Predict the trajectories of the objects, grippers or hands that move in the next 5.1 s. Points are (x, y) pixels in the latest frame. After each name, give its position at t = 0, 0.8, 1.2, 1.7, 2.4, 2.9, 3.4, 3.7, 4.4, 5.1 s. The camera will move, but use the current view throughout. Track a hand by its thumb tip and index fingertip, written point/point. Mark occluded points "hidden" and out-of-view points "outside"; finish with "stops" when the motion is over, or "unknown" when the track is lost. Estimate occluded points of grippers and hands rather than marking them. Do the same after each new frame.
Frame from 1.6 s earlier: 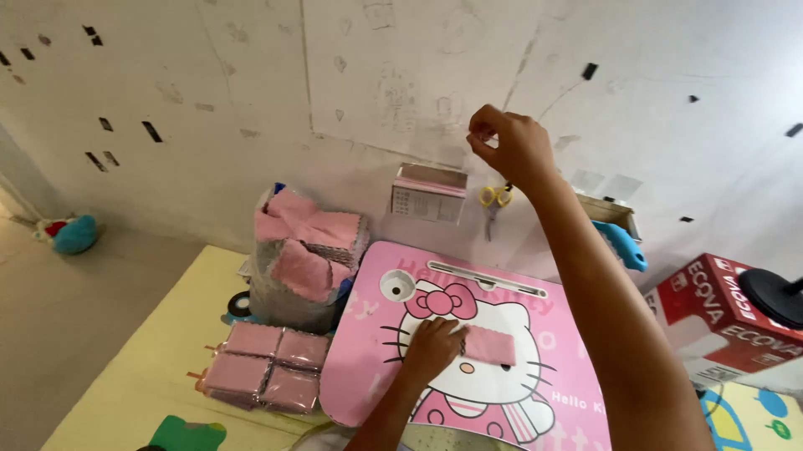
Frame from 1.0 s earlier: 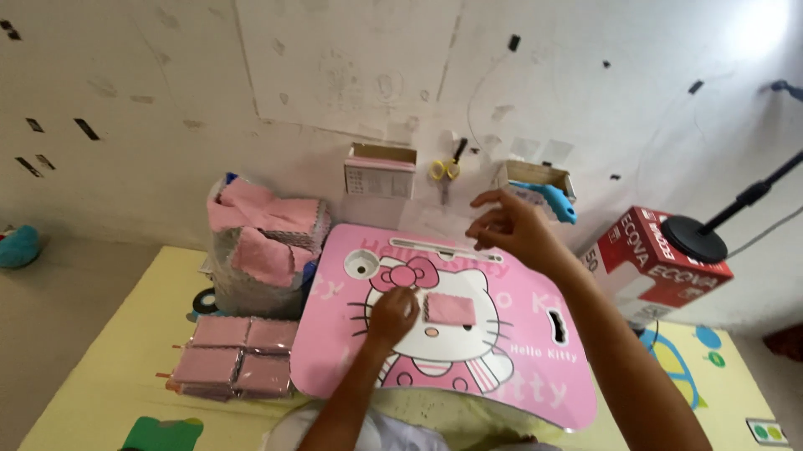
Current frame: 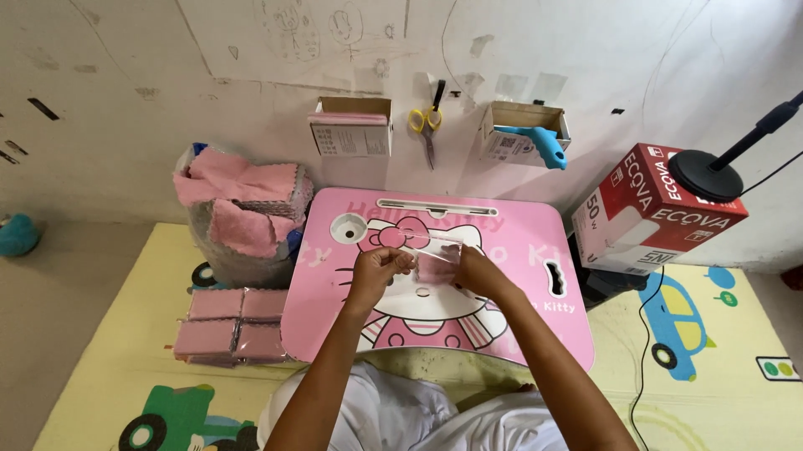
pink cloth with zigzag edges: (438, 267) (470, 260) (510, 240) (503, 218) (472, 237) (462, 252) (462, 269) (459, 272) (465, 280) (455, 287)
clear plastic sleeve: (433, 254) (434, 263) (442, 267) (447, 269) (449, 272) (446, 275) (451, 274) (453, 272) (459, 279) (454, 283)
left hand: (411, 255)/(413, 258) (421, 263)/(416, 265) (426, 265)/(422, 265) (430, 273)/(426, 268) (433, 273)/(429, 270) (431, 268)/(427, 265) (431, 259)/(431, 262) (432, 263)/(432, 252) (441, 267)/(440, 258) (446, 264)/(444, 255)
right hand: (453, 281)/(451, 252) (463, 275)/(470, 264) (499, 247)/(505, 238) (492, 224)/(501, 215) (465, 248)/(474, 234) (457, 262)/(463, 252) (455, 273)/(453, 270) (451, 277)/(452, 264) (445, 275)/(452, 267) (452, 285)/(453, 273)

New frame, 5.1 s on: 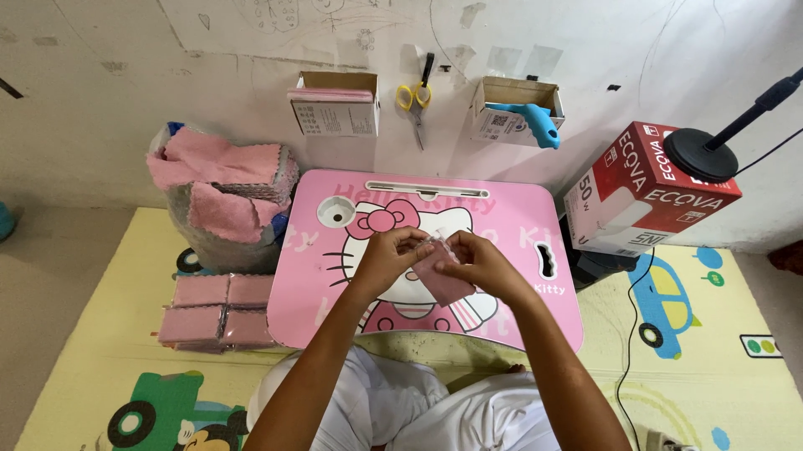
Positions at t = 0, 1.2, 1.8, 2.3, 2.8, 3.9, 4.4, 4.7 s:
pink cloth with zigzag edges: (443, 272) (432, 287) (446, 280) (446, 279) (449, 282) (447, 276) (455, 256) (457, 255)
clear plastic sleeve: (443, 267) (439, 274) (447, 265) (447, 264) (449, 272) (447, 276) (455, 256) (457, 255)
left hand: (434, 248)/(432, 239) (439, 246)/(439, 243) (435, 257)/(429, 240) (427, 256)/(428, 253) (425, 260)/(429, 253) (426, 283)/(425, 243) (462, 281)/(451, 258) (434, 266)/(431, 251)
right hand: (441, 269)/(442, 256) (462, 274)/(455, 241) (472, 258)/(464, 256) (474, 258)/(465, 254) (479, 267)/(473, 259) (470, 285)/(474, 252) (478, 268)/(474, 245) (494, 261)/(517, 237)

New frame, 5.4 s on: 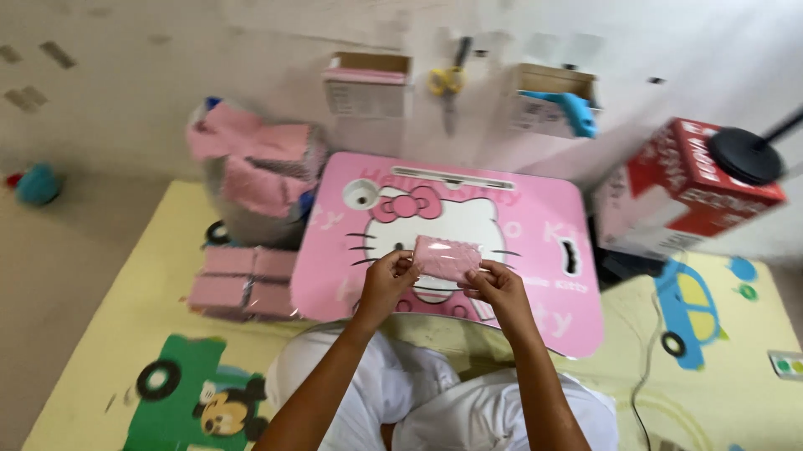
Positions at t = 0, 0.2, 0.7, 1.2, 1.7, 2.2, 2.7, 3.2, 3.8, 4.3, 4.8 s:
pink cloth with zigzag edges: (447, 258) (397, 265) (240, 294) (219, 250) (226, 252) stops
clear plastic sleeve: (447, 258) (397, 265) (240, 294) (219, 250) (226, 252) stops
grey and pink cloth with zigzag edges: (270, 138) (270, 138) (270, 138) (270, 138) (270, 138) (270, 138) (270, 138) (271, 129) (272, 122) (271, 129) (210, 95)
left hand: (420, 268)/(418, 257) (370, 274)/(362, 259) (211, 310)/(201, 294) (194, 258)/(192, 249) (210, 261)/(205, 257) (209, 217)/(203, 210) (292, 155)/(285, 153) (299, 146)/(299, 147) (268, 114)/(262, 117) (246, 101)/(242, 102) (136, 42)/(147, 53)
right hand: (470, 273)/(472, 266) (416, 280)/(421, 271) (263, 311)/(276, 294) (238, 263)/(253, 250) (234, 264)/(246, 248) (220, 237)/(226, 221) (309, 140)/(299, 134) (303, 143)/(288, 134) (286, 126)/(277, 113) (291, 113)/(287, 106) (245, 72)/(247, 66)

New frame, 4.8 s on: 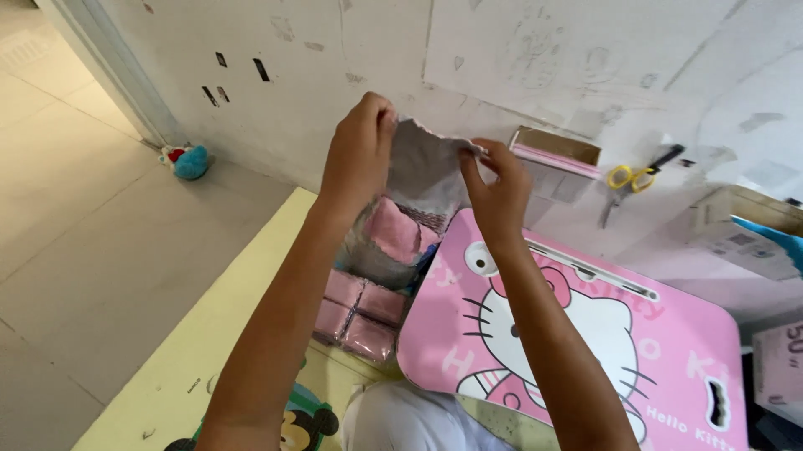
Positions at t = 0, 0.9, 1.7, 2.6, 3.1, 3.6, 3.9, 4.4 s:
grey and pink cloth with zigzag edges: (424, 165) (595, 396) (594, 359) (599, 364) stops
blue lint roller: (780, 241) (780, 241) (780, 241) (753, 229) outside (597, 431) (588, 374) (591, 361)
left hand: (389, 113)/(390, 121) (570, 321)/(569, 320) (574, 317)/(578, 297) (564, 367)/(560, 335) (559, 368)/(557, 331) (559, 365)/(558, 330) (557, 360)/(557, 328) (558, 357)/(553, 322)
right hand: (463, 150)/(468, 146) (640, 367)/(641, 370) (627, 330)/(639, 341) (793, 251)/outside outside outside (611, 429)/(618, 404) (614, 411)/(618, 389)

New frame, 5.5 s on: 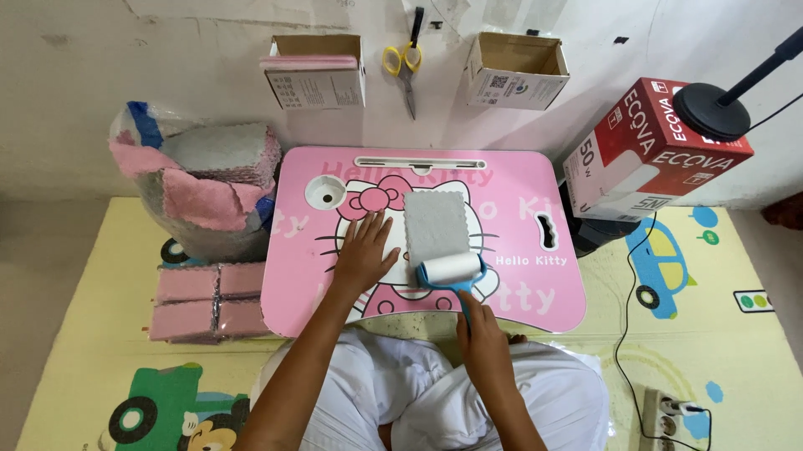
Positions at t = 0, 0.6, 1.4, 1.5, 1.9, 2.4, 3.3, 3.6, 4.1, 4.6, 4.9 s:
blue lint roller: (453, 278) (428, 233) (453, 239) (467, 265) (459, 225) (457, 225) (579, 77) (563, 40) (532, 52) (540, 60) (540, 60)
right hand: (461, 317)/(460, 292) (432, 264)/(431, 244) (455, 274)/(456, 254) (467, 303)/(470, 280) (457, 256)/(459, 238) (456, 259)/(458, 241) (555, 132)/(561, 108) (553, 73)/(556, 52) (517, 68)/(527, 53) (501, 27)/outside (436, 55)/(436, 32)

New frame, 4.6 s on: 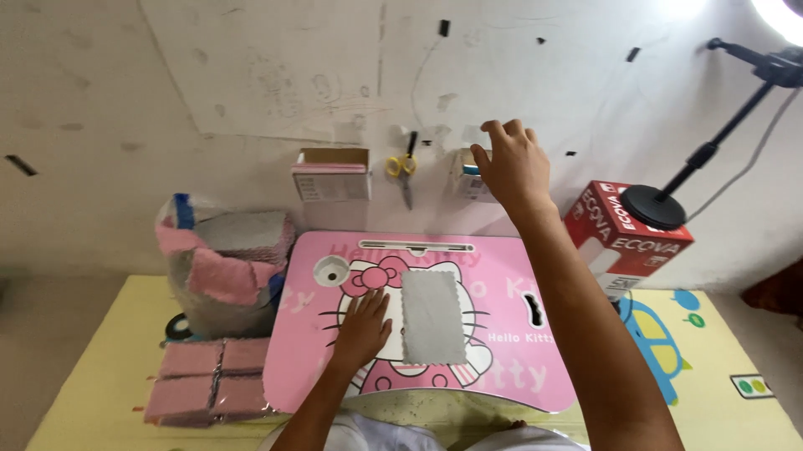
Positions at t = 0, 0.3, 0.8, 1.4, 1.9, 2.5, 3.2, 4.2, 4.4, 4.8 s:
left hand: (391, 319)/(389, 298) (392, 321)/(389, 297) (410, 354)/(405, 319) (407, 365)/(406, 362) (412, 368)/(412, 360) (415, 351)/(417, 346) (410, 298)/(410, 294) (411, 306)/(414, 298) (415, 321)/(416, 319) (422, 338)/(421, 335)
right hand: (477, 149)/(487, 130) (429, 167)/(429, 151) (445, 338)/(440, 330) (461, 363)/(460, 363) (470, 364)/(468, 364) (471, 362)/(470, 354) (463, 302)/(466, 301) (461, 295)/(455, 291) (445, 284)/(439, 280) (414, 287)/(407, 284)

